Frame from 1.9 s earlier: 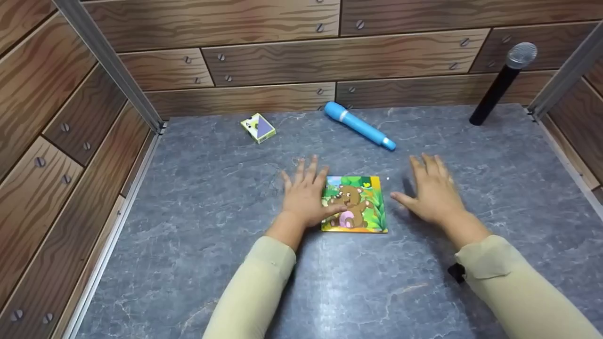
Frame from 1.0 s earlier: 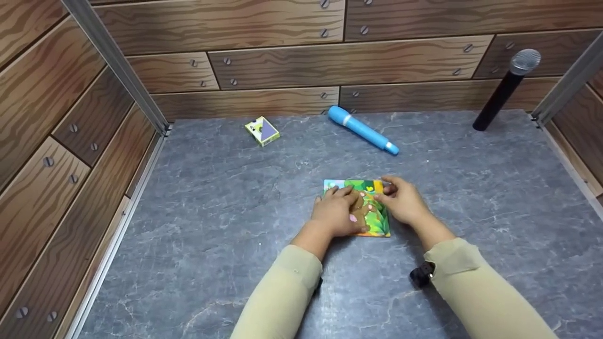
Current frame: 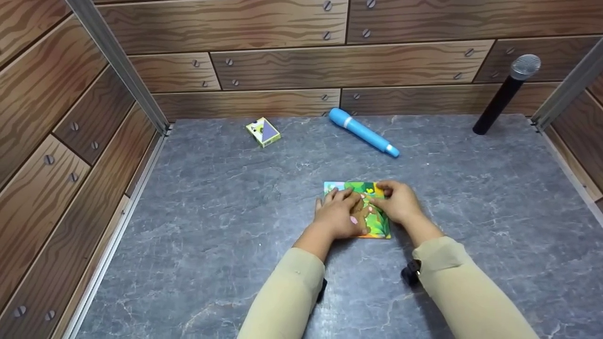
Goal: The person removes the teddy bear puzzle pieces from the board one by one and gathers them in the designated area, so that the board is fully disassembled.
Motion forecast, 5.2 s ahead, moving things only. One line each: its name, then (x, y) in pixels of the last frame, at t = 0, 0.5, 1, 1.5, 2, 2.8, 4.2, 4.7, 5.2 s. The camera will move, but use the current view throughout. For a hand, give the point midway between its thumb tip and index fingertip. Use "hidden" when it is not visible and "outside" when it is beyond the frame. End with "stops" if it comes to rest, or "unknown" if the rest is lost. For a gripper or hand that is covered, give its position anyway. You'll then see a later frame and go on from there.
green puzzle piece with yellow flower: (372, 189) (372, 190) (372, 190) (371, 190) (371, 191) (371, 191) (401, 176) stops
right hand: (381, 195) (380, 196) (380, 197) (381, 198) (383, 195) (384, 194) (413, 178) stops

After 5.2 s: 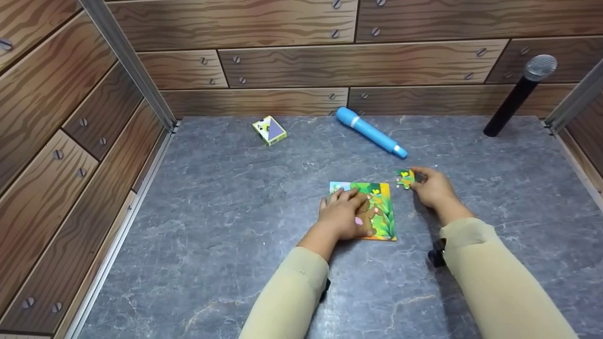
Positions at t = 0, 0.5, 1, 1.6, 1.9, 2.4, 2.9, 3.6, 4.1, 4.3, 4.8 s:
right hand: (417, 180) (418, 180) (418, 181) (395, 182) (381, 192) (376, 200) stops

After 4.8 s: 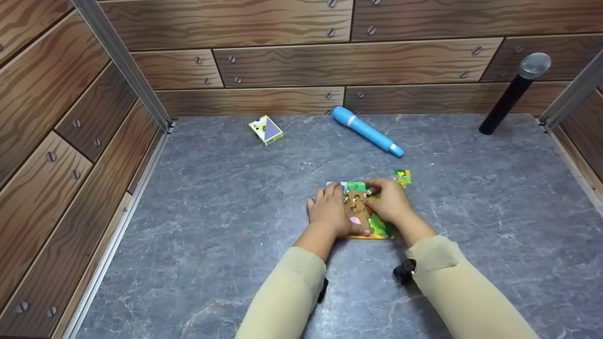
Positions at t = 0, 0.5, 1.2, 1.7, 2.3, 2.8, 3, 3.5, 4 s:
puzzle piece with brown bear head: (356, 190) (358, 189) (397, 172) (417, 169) (429, 171) stops
right hand: (372, 195) (373, 192) (409, 174) (429, 171) (442, 175) stops

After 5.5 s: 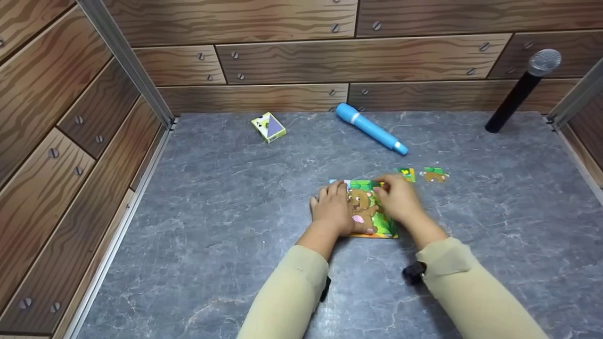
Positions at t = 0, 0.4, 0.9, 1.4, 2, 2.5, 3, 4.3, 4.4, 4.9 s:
puzzle piece with blue sky and greenery: hidden hidden hidden (345, 189) (343, 190) (343, 189) (343, 190) (378, 168) (387, 165) (440, 154)
right hand: (382, 188) (362, 197) (358, 199) (358, 200) (357, 200) (358, 200) (358, 200) (395, 176) (404, 173) (455, 163)

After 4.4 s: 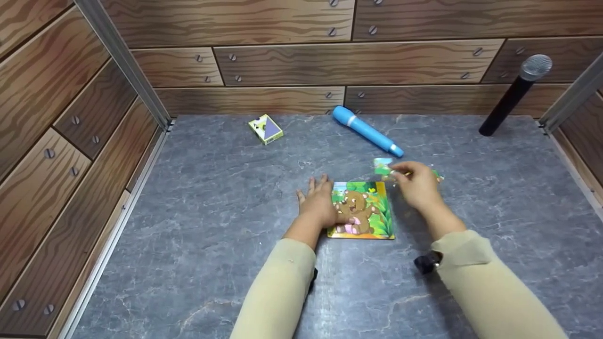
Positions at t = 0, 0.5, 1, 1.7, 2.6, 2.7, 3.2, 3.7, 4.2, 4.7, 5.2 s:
puzzle piece with blue sky and greenery: (383, 167) (435, 156) (464, 165) (459, 179) stops
right hand: (400, 175) (450, 166) (477, 173) (474, 186) (473, 186) (473, 185) (477, 185) (448, 177) (401, 195) (385, 211) (385, 211)

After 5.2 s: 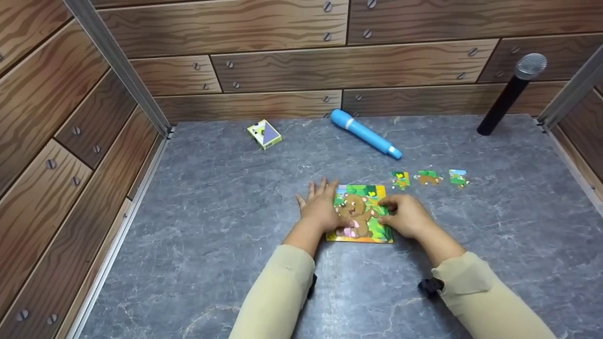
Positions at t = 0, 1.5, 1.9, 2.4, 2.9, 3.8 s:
left hand: (354, 204) (367, 219) stops
right hand: (385, 214) (385, 215) (385, 214) (386, 214) (389, 214) (398, 205)

